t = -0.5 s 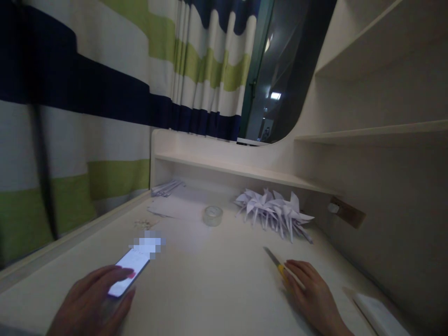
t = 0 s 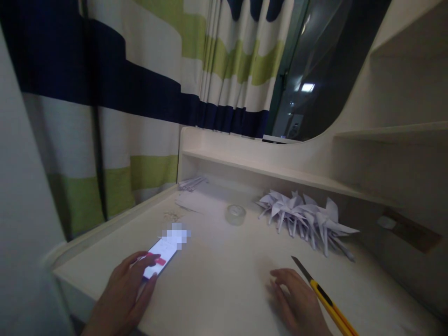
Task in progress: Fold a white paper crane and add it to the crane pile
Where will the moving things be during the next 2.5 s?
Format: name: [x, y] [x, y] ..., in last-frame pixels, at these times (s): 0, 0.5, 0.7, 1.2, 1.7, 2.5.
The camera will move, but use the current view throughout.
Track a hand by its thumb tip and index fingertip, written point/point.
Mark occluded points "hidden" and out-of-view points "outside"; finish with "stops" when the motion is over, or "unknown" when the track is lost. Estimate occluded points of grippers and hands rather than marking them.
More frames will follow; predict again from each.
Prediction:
right hand: [278, 288]/[274, 285] [276, 293]/[270, 288] [274, 293]/[269, 290] [272, 295]/[269, 297] [271, 296]/[269, 301] [271, 296]/[269, 301]

